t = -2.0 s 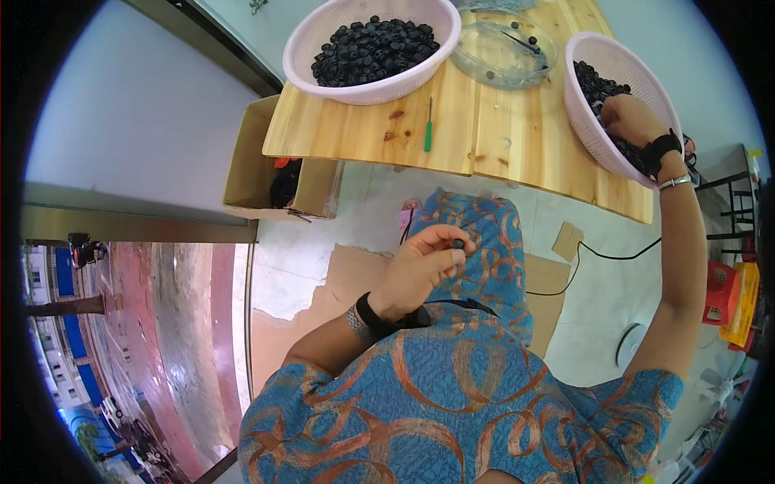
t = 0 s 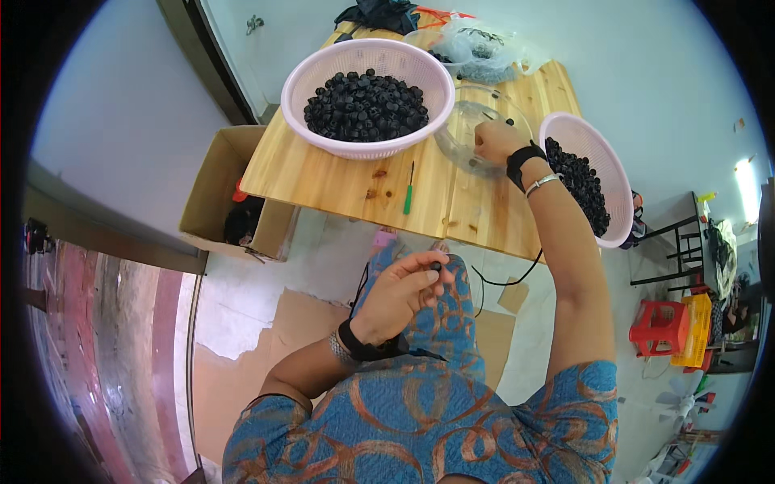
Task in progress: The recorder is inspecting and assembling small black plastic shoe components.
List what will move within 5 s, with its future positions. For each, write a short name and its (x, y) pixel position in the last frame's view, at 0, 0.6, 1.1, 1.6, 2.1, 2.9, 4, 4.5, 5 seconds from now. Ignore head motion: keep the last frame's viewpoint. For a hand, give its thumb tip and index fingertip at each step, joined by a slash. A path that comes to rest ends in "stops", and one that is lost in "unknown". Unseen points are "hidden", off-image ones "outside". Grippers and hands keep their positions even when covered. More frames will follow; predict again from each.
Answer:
small black plastic insert: (436, 266) (440, 213) (519, 236) (566, 249) (559, 253) (521, 242) (598, 283) (605, 283) (610, 295)
tiny metal pin: hidden (468, 212) (523, 238) hidden hidden (518, 236) (598, 282) (605, 282) (609, 296)
left hand: (433, 274)/(444, 261) (437, 223)/(443, 206) (508, 237)/(520, 231) (552, 241)/(561, 248) (541, 248)/(555, 255) (511, 245)/(518, 236) (561, 193)/(561, 184) (563, 182)/(562, 178) (584, 279)/(590, 266)
right hand: (483, 145)/(484, 143) (484, 213)/(479, 200) (523, 247)/(529, 240) (572, 262)/(578, 255) (563, 265)/(572, 261) (534, 258)/(545, 242) (597, 290)/(603, 277) (603, 291)/(608, 276) (611, 301)/(614, 285)

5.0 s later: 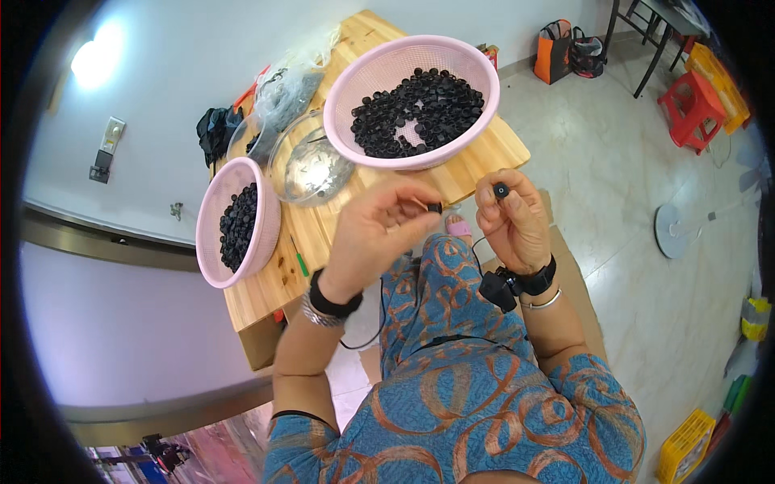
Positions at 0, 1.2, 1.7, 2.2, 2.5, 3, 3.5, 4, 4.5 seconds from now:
small black plastic insert: (501, 190) (439, 226) (420, 231) (388, 254) (379, 262) (368, 269) (372, 272) stops
hollow black plastic cap: (435, 208) (382, 250) (381, 252) (374, 255) (362, 253) (362, 261) (366, 264) stops
tiny metal pin: (501, 191) (435, 228) (414, 233) (383, 254) hidden hidden hidden hidden hidden
left hand: (431, 216)/(432, 194) (378, 265)/(372, 239) (374, 266)/(373, 240) (372, 270)/(365, 244) (358, 267)/(352, 242) (359, 274)/(351, 251) (363, 276)/(354, 254) stops
right hand: (511, 194)/(496, 174) (441, 238)/(433, 215) (422, 242)/(416, 218) (392, 264)/(390, 245) (384, 272)/(384, 256) (379, 279)/(378, 265) (381, 276)/(379, 263) (384, 280)/(388, 269) (387, 281)/(395, 270)

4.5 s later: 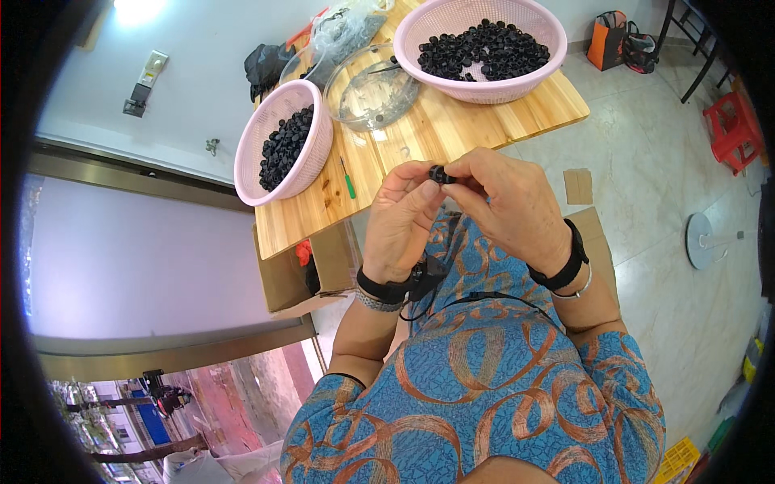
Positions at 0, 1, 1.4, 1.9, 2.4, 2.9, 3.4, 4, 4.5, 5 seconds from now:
small black plastic insert: (448, 179) (450, 183) (454, 191) (446, 182) (447, 191) (440, 192) (435, 182) (443, 190) (431, 181) (436, 175)
hollow black plastic cap: (437, 174) (442, 179) (447, 188) (437, 182) (443, 189) (437, 191) (427, 183) (437, 190) (426, 180) (431, 176)
left hand: (426, 185)/(423, 166) (435, 191)/(432, 173) (437, 200)/(434, 182) (432, 196)/(423, 180) (435, 203)/(432, 188) (430, 195)/(432, 180) (413, 182)/(430, 166) (427, 194)/(427, 175) (421, 183)/(411, 181) (417, 178)/(418, 156)
right hand: (457, 187)/(467, 176) (459, 192)/(467, 179) (456, 200)/(469, 187) (449, 194)/(458, 179) (456, 204)/(462, 189) (446, 206)/(447, 186) (438, 196)/(429, 171) (447, 204)/(442, 181) (434, 190)/(431, 171) (438, 189)/(430, 163)

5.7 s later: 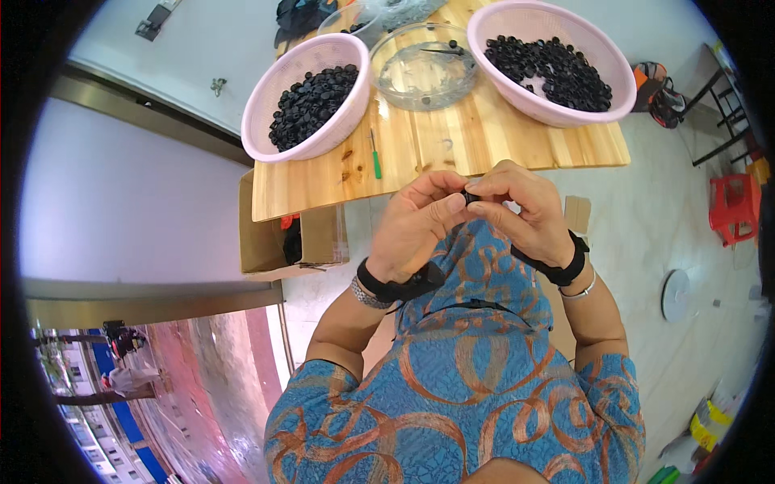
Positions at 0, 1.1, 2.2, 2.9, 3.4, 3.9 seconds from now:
small black plastic insert: (472, 197) (346, 209) (403, 160) (421, 183) (440, 187) (467, 182)
hollow black plastic cap: (467, 196) (346, 212) (401, 163) (415, 184) (432, 189) (442, 186)
green-handled screwdriver: (375, 156) (390, 213) (475, 174) (465, 100) stops
left hand: (455, 196)/(463, 177) (332, 220)/(342, 197) (393, 176)/(394, 154) (413, 197)/(410, 173) (428, 202)/(426, 180) (434, 197)/(433, 175)
right hand: (480, 208)/(479, 189) (408, 222)/(389, 204) (462, 183)/(456, 161) (456, 162)/(446, 143) (453, 200)/(445, 179) (475, 191)/(466, 171)

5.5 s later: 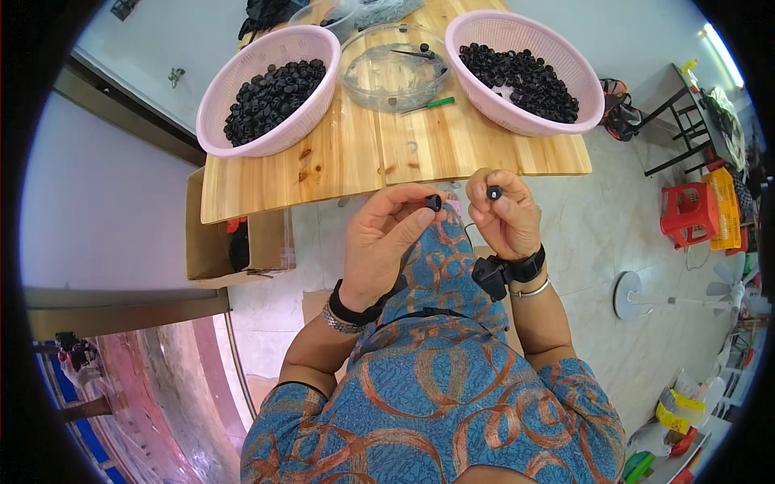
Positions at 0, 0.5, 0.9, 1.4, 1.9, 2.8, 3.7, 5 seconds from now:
small black plastic insert: (494, 192) (483, 194) (458, 197) (438, 203) (440, 201) (471, 206) (441, 195) (445, 211)
hollow black plastic cap: (434, 202) (435, 200) (433, 197) (425, 201) (423, 196) hidden (416, 188) (437, 206)
tiny metal pin: (494, 194) (479, 197) (453, 198) hidden hidden hidden hidden hidden
left hand: (427, 213)/(430, 191) (427, 212)/(430, 190) (423, 213)/(426, 185) (415, 215)/(417, 188) (409, 207)/(412, 184) (452, 217)/(455, 202) (401, 196)/(404, 175) (426, 217)/(428, 198)
right hand: (502, 202)/(492, 178) (486, 206)/(479, 184) (455, 207)/(459, 186) (440, 217)/(446, 196) (445, 214)/(449, 193) (475, 218)/(472, 197) (447, 212)/(450, 186) (452, 226)/(461, 202)

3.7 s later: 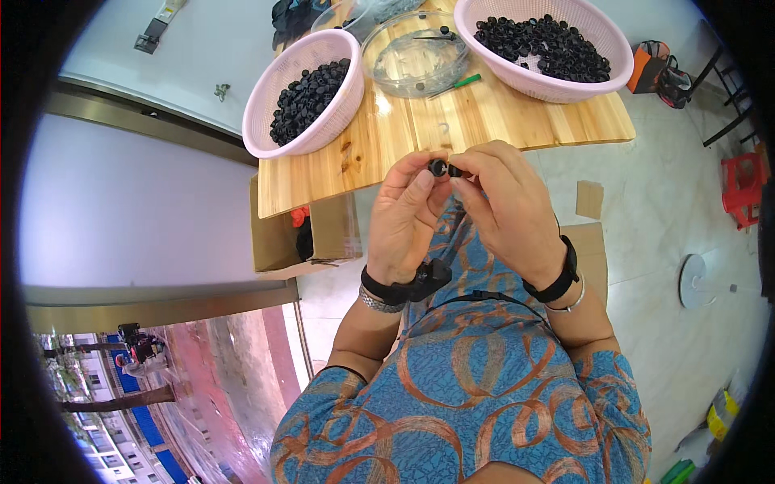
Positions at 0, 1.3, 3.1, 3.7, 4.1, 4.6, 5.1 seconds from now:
small black plastic insert: (455, 171) (465, 186) (453, 189) (454, 186) (448, 187) (457, 174) (468, 143)
hollow black plastic cap: (437, 167) (458, 182) (443, 189) (445, 185) (442, 187) (450, 175) (419, 139)
left hand: (422, 176)/(425, 156) (449, 194)/(449, 175) (429, 190)/(455, 176) (437, 186)/(460, 177) (443, 195)/(441, 175) (441, 181)/(447, 163) (417, 151)/(415, 137)
right hand: (465, 187)/(462, 160) (473, 201)/(480, 175) (460, 201)/(453, 174) (457, 200)/(453, 174) (459, 199)/(445, 175) (462, 191)/(451, 166) (477, 150)/(463, 130)

